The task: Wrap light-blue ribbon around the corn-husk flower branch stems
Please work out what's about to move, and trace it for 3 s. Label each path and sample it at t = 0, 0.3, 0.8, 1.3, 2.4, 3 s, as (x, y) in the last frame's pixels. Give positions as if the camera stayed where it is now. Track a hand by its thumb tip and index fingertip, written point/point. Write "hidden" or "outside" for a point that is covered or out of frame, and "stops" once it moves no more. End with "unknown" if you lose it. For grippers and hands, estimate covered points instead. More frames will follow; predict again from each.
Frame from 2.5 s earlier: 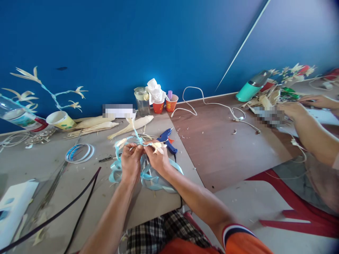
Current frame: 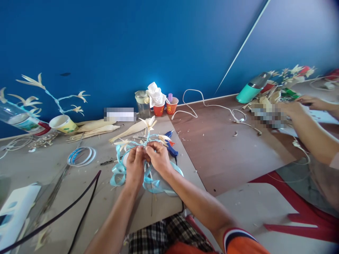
left hand: (142, 148)/(143, 150) (147, 151)/(147, 149) (145, 151)/(144, 146) (143, 148)/(140, 149) (146, 149)/(146, 144) (144, 155)/(142, 148)
right hand: (146, 147)/(145, 149) (150, 147)/(148, 150) (149, 148)/(148, 151) (143, 150)/(144, 154) (151, 145)/(151, 152) (146, 152)/(145, 158)

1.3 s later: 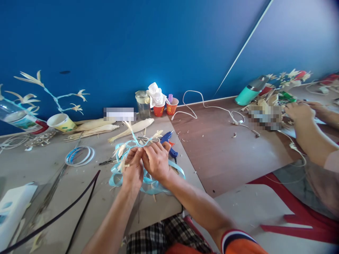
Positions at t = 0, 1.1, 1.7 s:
corn-husk flower branch: (139, 145) (148, 140) (143, 146)
left hand: (143, 148)/(140, 149) (147, 149)/(147, 144) (144, 155)/(142, 148)
right hand: (143, 150)/(144, 154) (151, 145)/(151, 152) (146, 153)/(145, 158)

